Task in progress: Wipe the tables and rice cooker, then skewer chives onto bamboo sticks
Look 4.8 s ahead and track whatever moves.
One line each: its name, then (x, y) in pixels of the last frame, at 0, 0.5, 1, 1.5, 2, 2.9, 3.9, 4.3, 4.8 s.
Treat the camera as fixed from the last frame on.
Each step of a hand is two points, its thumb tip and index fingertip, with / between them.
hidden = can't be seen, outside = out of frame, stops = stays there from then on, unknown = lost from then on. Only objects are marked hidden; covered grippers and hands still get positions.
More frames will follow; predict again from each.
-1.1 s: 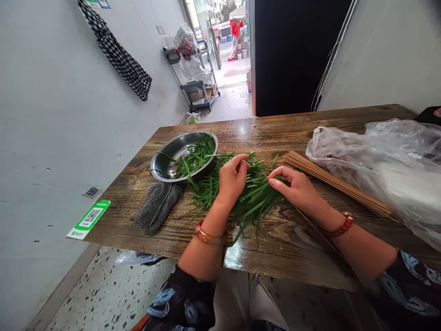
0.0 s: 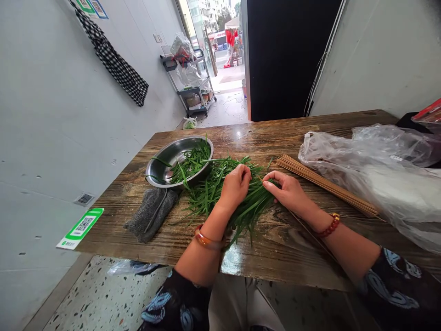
left hand: (248, 174)/(251, 178) (251, 181)/(253, 183) (249, 174)/(252, 173) (252, 180)/(256, 171) (253, 182)/(254, 184) (253, 176)/(253, 174) (257, 176)/(257, 177) stops

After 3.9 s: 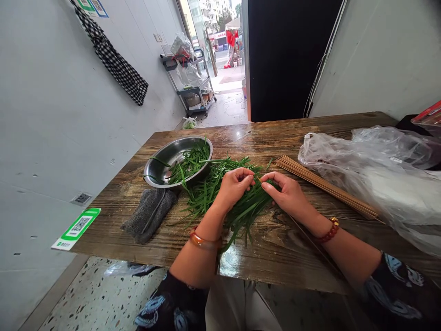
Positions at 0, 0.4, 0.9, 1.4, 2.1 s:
right hand: (262, 185)/(260, 184) (262, 185)/(257, 182) (263, 185)/(257, 182) (263, 184)/(261, 171) (264, 185)/(260, 172)

